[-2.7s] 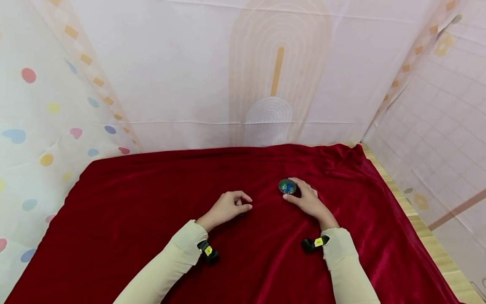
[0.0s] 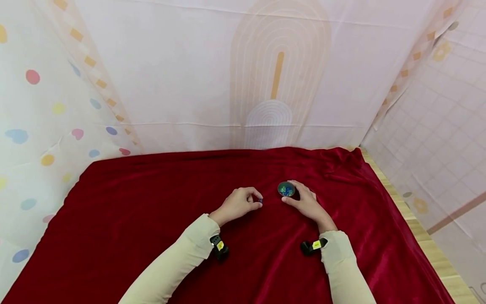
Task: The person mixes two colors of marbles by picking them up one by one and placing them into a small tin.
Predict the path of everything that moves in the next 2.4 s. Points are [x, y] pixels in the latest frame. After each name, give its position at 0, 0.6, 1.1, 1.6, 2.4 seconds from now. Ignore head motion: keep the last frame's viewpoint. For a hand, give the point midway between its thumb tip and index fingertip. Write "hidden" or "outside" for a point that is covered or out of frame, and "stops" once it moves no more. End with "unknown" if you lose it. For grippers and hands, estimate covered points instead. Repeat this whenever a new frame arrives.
small dark blue marble: [260, 201] [271, 194] [281, 188] [283, 186] hidden
left hand: [252, 201] [262, 194] [271, 189] [274, 187] unknown

